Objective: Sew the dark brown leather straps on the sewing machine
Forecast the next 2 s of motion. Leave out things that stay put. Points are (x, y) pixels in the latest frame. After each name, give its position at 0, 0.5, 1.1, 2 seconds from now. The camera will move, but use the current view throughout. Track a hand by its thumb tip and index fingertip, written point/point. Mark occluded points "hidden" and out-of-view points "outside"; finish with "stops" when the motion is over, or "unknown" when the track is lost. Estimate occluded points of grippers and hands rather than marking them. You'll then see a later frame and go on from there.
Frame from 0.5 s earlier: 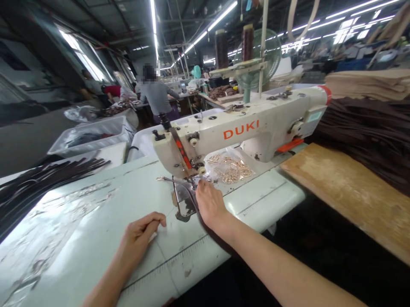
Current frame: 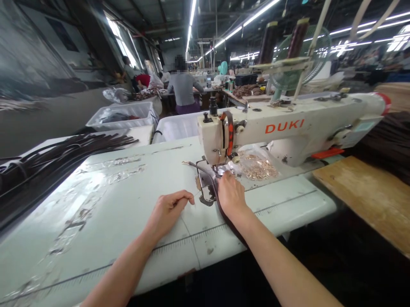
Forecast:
dark brown leather strap: (223, 214) (222, 213) (222, 222) (216, 188)
left hand: (186, 200)/(191, 205) (185, 200)/(192, 205) (192, 199)/(196, 185) (182, 164)/(180, 158)
right hand: (223, 179)/(224, 178) (216, 179)/(217, 177) (241, 215)/(239, 206) (230, 207)/(225, 200)

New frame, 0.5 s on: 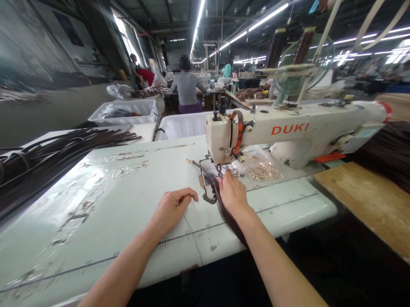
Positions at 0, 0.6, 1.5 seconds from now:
dark brown leather strap: (224, 211) (225, 219) (219, 186)
left hand: (189, 197)/(196, 202) (196, 195)/(200, 182) (186, 162)/(184, 155)
right hand: (220, 178)/(220, 176) (244, 212)/(242, 204) (233, 206)/(228, 198)

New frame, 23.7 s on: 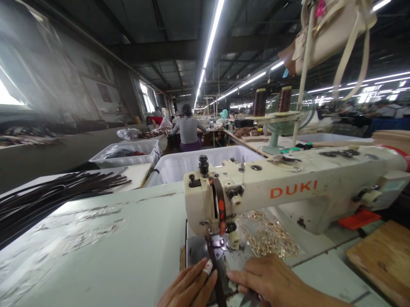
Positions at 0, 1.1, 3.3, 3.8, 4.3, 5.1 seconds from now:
dark brown leather strap: hidden (210, 248) (222, 291) (223, 296) (224, 302) (226, 306)
right hand: (250, 291)/(231, 283) (250, 292)/(233, 284) (261, 298)/(232, 283) (257, 293)/(232, 281) outside/(234, 283) outside/(237, 280)

